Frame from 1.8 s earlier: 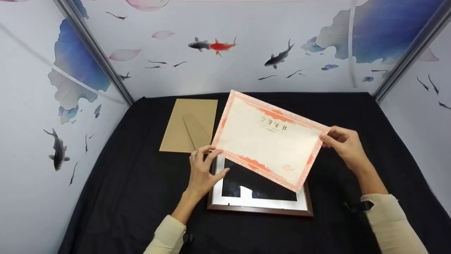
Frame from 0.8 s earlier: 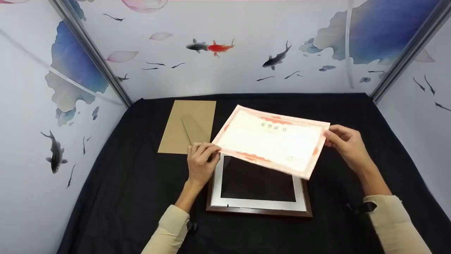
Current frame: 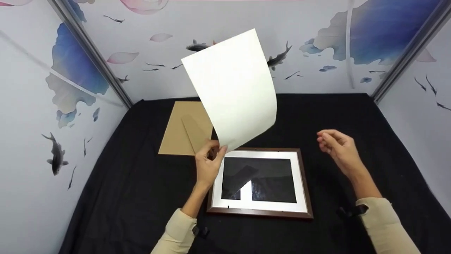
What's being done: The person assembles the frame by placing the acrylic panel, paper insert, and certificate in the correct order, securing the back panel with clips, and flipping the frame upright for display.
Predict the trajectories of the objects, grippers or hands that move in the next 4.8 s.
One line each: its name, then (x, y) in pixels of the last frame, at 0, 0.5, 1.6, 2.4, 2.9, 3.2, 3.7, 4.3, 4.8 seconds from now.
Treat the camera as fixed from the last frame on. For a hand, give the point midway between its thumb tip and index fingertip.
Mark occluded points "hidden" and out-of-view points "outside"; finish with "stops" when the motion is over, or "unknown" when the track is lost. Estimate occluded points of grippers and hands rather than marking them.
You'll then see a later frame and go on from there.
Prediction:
red-bordered certificate with white back: (234, 88) (249, 132) (256, 150) (292, 133) (284, 157) (282, 147) (282, 156) (275, 155) (258, 153)
left hand: (228, 149) (244, 162) (245, 165) (233, 169) (232, 148) (228, 143) (238, 145) (229, 165) (220, 168)
right hand: (324, 136) (303, 133) (293, 145) (308, 129) (318, 143) (327, 146) (329, 152) (328, 139) (301, 141)

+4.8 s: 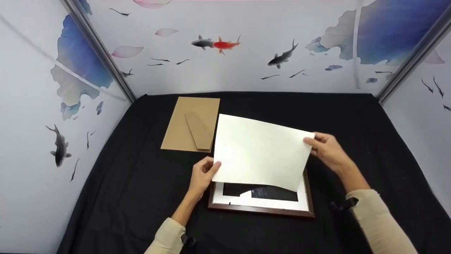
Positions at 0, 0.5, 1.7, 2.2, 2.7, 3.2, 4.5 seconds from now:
red-bordered certificate with white back: (261, 151) (257, 160) (261, 178) stops
left hand: (223, 165) (220, 167) (222, 189) (220, 189) (221, 187) (219, 168) (221, 164)
right hand: (305, 140) (299, 148) (300, 158) (299, 160) (305, 162) (306, 163) (299, 160)

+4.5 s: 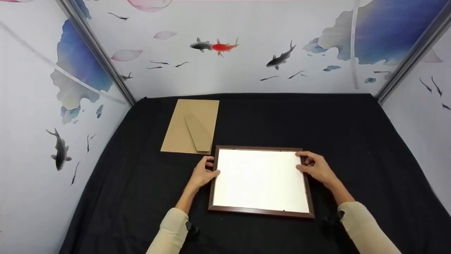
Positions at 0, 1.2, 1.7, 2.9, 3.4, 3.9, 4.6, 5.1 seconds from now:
brown back panel with stand: (190, 126) (190, 126) (190, 125) (197, 125) (191, 92) (196, 77) (240, 95) (251, 105)
left hand: (220, 165) (203, 150) (201, 147) (200, 147) (195, 139) (200, 131) (229, 148) (232, 154)
right hand: (299, 161) (305, 167) (305, 167) (305, 168) (305, 168) (305, 168) (310, 130) (306, 110)

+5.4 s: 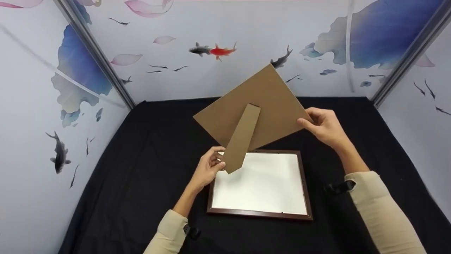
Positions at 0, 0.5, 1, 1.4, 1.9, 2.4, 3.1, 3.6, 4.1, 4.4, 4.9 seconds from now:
brown back panel with stand: (252, 114) (260, 118) (272, 126) (271, 139) (264, 156) (262, 175) (260, 182) stops
left hand: (230, 158) (224, 154) (232, 153) (231, 157) (224, 163) (222, 181) (220, 188) (220, 186) (221, 183) (221, 182) (218, 175)
right hand: (300, 121) (307, 125) (320, 142) (315, 158) (309, 177) (309, 190) (308, 193) (308, 192) (307, 191) (308, 192) (307, 185)

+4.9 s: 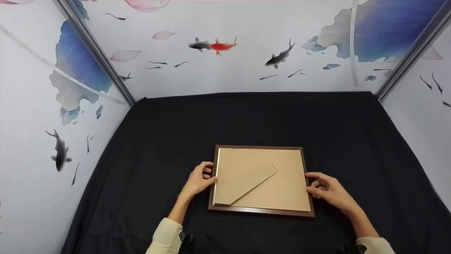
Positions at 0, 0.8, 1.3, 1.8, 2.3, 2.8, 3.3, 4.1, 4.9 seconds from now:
left hand: (219, 172) (220, 166) (220, 169) (220, 170) (220, 172) (218, 174) (217, 183) stops
right hand: (309, 182) (303, 169) (303, 170) (303, 171) (305, 176) (305, 187) stops

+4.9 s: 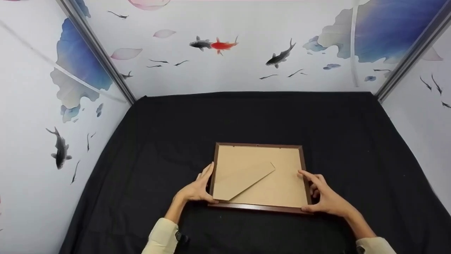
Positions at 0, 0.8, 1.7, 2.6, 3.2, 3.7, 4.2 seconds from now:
brown back panel with stand: (259, 175) (258, 165) (259, 160) stops
dark wooden picture frame: (259, 176) (258, 166) (259, 161) stops
left hand: (220, 181) (220, 171) (224, 169) stops
right hand: (304, 189) (302, 179) (303, 175) stops

